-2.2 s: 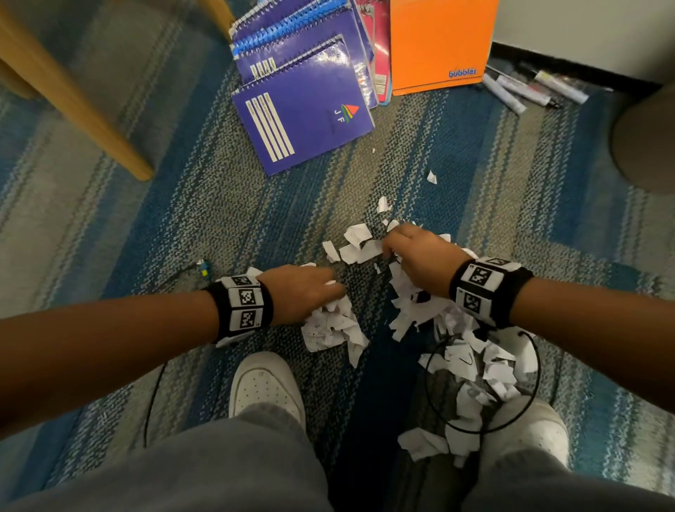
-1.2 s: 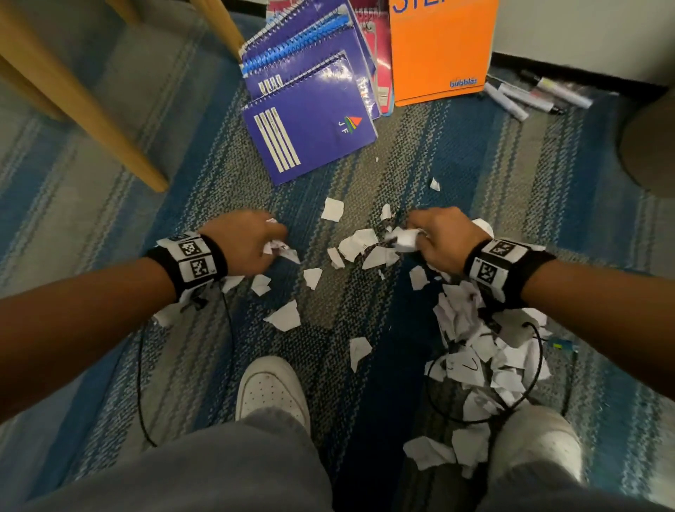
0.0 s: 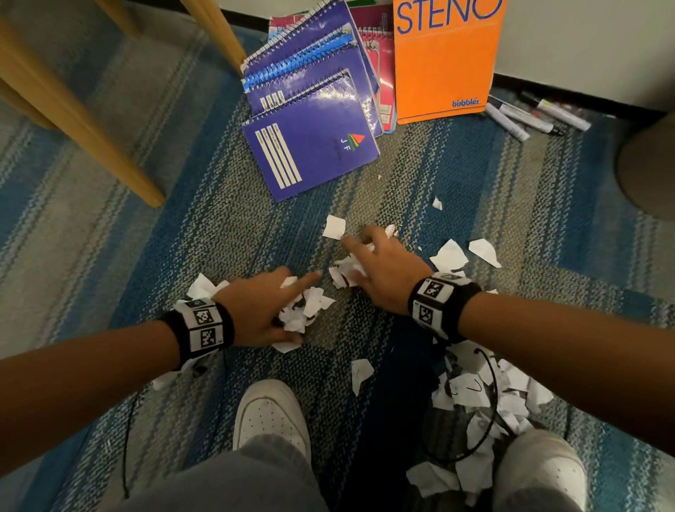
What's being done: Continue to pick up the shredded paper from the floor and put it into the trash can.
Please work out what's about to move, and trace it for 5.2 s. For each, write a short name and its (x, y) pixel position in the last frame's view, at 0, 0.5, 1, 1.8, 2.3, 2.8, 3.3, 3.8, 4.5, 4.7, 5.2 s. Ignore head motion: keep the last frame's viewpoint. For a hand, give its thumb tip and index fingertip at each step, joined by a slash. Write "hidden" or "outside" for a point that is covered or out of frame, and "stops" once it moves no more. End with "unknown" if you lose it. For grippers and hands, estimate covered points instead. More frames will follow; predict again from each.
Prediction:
bunch of white paper scraps: (301, 307) (310, 300) (226, 260) (237, 286) (233, 266) (272, 283) (197, 247) (209, 276) (391, 228) (390, 233) (425, 243)
bunch of white paper scraps: (351, 267) (353, 270) (334, 234) (329, 282) (326, 290) (352, 361) (343, 322) (297, 340) (501, 249) (489, 249) (486, 250)
left hand: (305, 337)/(317, 269) (292, 306)/(313, 288) (219, 272)/(231, 254) (236, 289)/(245, 270) (209, 277)/(239, 258) (265, 285)/(273, 274) (200, 251)/(209, 241) (214, 285)/(219, 271) (407, 259)/(385, 223) (395, 250)/(389, 223) (417, 247)/(429, 239)
right hand: (350, 274)/(345, 241) (365, 267)/(349, 259) (351, 230)/(330, 212) (335, 283)/(323, 271) (343, 292)/(319, 283) (361, 392)/(340, 354) (352, 321)/(327, 315) (299, 333)/(279, 328) (488, 262)/(498, 245) (463, 275)/(481, 234) (490, 264)/(484, 246)

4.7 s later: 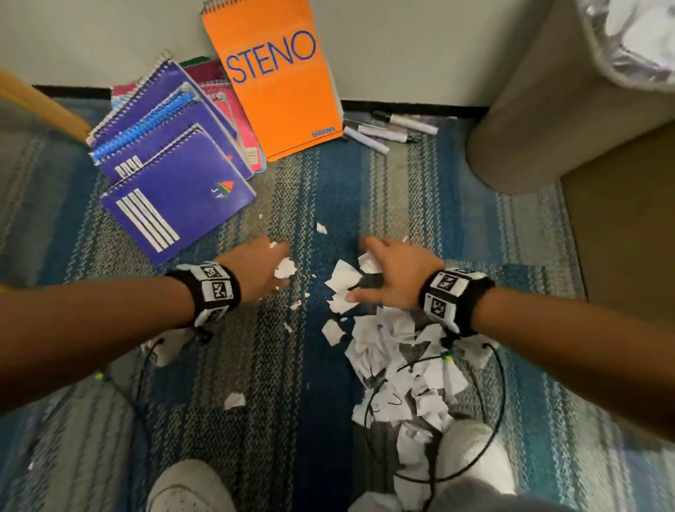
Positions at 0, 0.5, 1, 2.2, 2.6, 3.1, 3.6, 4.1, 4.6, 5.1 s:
bunch of white paper scraps: (284, 268) (316, 270) (364, 301) (359, 284) outside outside hidden hidden hidden hidden
bunch of white paper scraps: (370, 263) (376, 262) (395, 317) (409, 259) outside outside hidden hidden hidden hidden
left hand: (291, 284)/(282, 259) (308, 277)/(320, 265) (375, 339)/(367, 305) (355, 292)/(356, 277) outside outside (615, 78)/(656, 39) outside outside (625, 85)/(612, 36)
right hand: (348, 296)/(365, 249) (383, 273)/(374, 258) (396, 342)/(382, 298) (420, 264)/(407, 253) outside outside (646, 71)/(630, 66) outside outside (628, 80)/(637, 42)

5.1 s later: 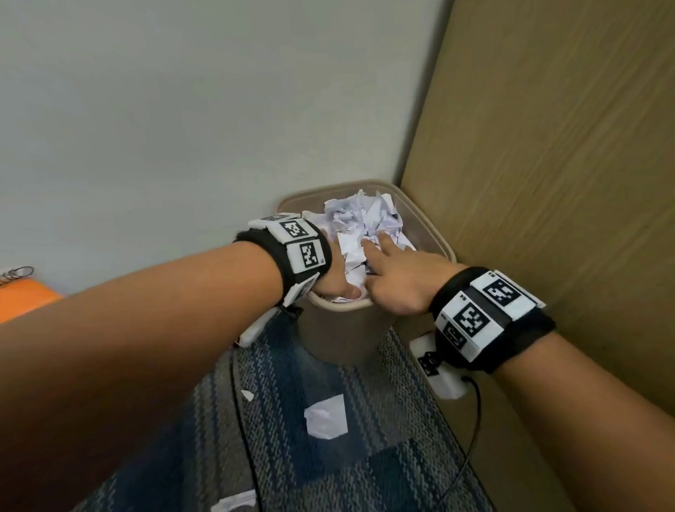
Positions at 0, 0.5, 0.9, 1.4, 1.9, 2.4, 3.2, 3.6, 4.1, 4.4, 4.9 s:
small handful of white paper bits: hidden hidden hidden (248, 397) (191, 456) outside outside outside outside outside outside
small handful of white paper bits: (326, 417) (326, 417) (326, 417) (334, 402) (317, 457) outside outside outside outside outside outside
left hand: (365, 280)/(345, 240) (372, 274)/(360, 223) (332, 219)/(321, 163) (224, 416)/(255, 384) (214, 413)/(225, 411) outside outside/(128, 508) outside outside outside outside
right hand: (361, 280)/(363, 241) (362, 274)/(373, 258) (396, 218)/(385, 204) (314, 453)/(287, 419) outside outside outside/(282, 500) outside/(294, 511) outside outside outside

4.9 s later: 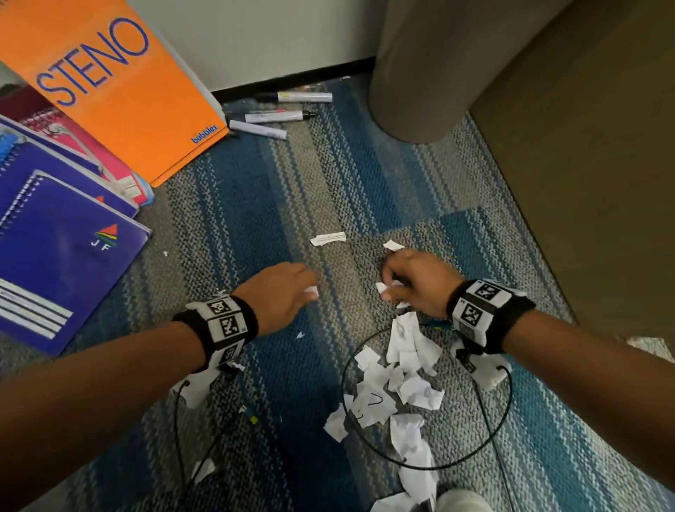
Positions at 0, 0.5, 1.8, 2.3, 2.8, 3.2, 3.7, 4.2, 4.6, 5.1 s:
small handful of white paper bits: (311, 290) (330, 236) (214, 288) (190, 330) (186, 326) (197, 317) (195, 346) (203, 293) (223, 296) (211, 352)
small handful of white paper bits: (386, 288) (406, 263) (395, 246) (379, 232) (238, 325) (245, 314) (248, 327) (265, 268) (263, 291) (258, 293)
left hand: (317, 291)/(305, 294) (327, 242)/(322, 230) (208, 301)/(217, 296) (206, 344)/(192, 332) (201, 328)/(202, 322) (202, 320)/(207, 320) (215, 352)/(211, 346) (207, 293)/(214, 292) (210, 305)/(222, 299) (227, 360)/(228, 357)
right hand: (381, 295)/(389, 285) (389, 279)/(400, 274) (397, 248)/(404, 248) (378, 235)/(383, 231) (240, 339)/(240, 324) (252, 315)/(249, 318) (243, 336)/(239, 334) (259, 278)/(255, 272) (252, 307)/(249, 291) (263, 298)/(258, 300)

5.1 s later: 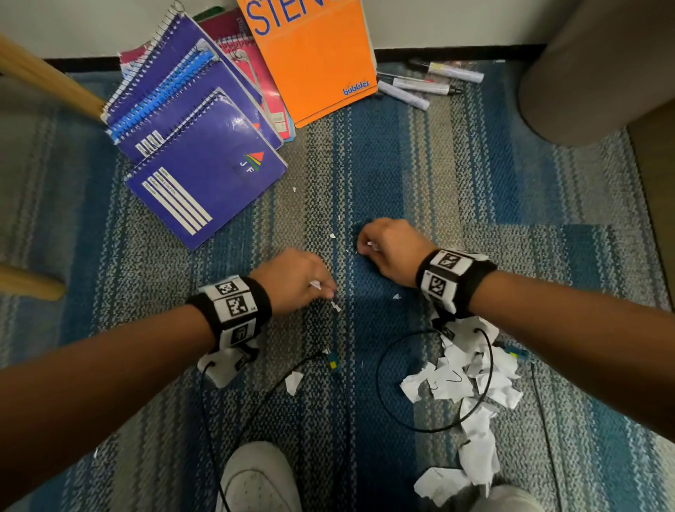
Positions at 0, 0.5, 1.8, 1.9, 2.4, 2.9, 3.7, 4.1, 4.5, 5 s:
small handful of white paper bits: (317, 286) (330, 299) (334, 310) (413, 260) hidden hidden hidden hidden hidden hidden
small handful of white paper bits: (372, 246) (412, 291) (489, 189) (610, 60) hidden hidden hidden hidden hidden hidden
bunch of torn white paper pieces: (448, 381) (448, 381) (448, 381) (448, 381) (448, 381) (448, 381) (461, 369) (474, 344) (469, 326) (446, 349)
bunch of torn white paper pieces: hidden hidden hidden hidden (555, 311) (555, 311) (515, 301) (536, 312) (541, 390) (541, 401)
left hand: (331, 297)/(330, 295) (312, 304)/(329, 303) (316, 269)/(338, 316) (385, 213)/(405, 223) outside unknown
right hand: (370, 253)/(365, 254) (400, 300)/(395, 300) (473, 191)/(470, 196) (587, 56)/(579, 64) outside unknown

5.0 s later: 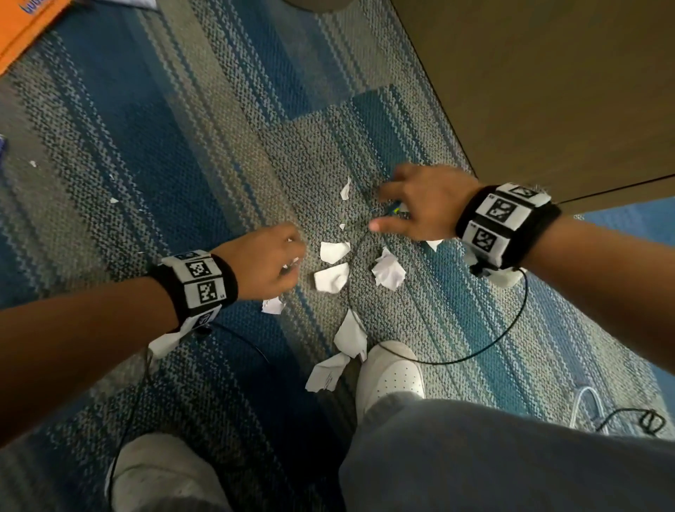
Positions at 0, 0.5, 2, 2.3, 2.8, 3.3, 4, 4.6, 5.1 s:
bunch of torn white paper pieces: (289, 261) (294, 278) (331, 272) (340, 259) (309, 297) (328, 311) (151, 269) (157, 260) (123, 204)
bunch of torn white paper pieces: (383, 265) (386, 274) (398, 247) (391, 281) (358, 318) (360, 179) (359, 180) (352, 184) (375, 175)
left hand: (301, 271)/(293, 265) (263, 306)/(292, 292) (339, 253)/(323, 249) (331, 264)/(341, 252) (324, 311)/(302, 301) (317, 322)/(320, 312) (144, 280)/(152, 268) (120, 274)/(149, 255) (95, 206)/(113, 193)
right hand: (372, 229)/(379, 195) (377, 291)/(373, 262) (389, 247)/(389, 228) (364, 290)/(369, 281) (365, 319)/(354, 316) (355, 190)/(358, 180) (363, 193)/(353, 182) (356, 192)/(349, 184) (352, 192)/(347, 203)

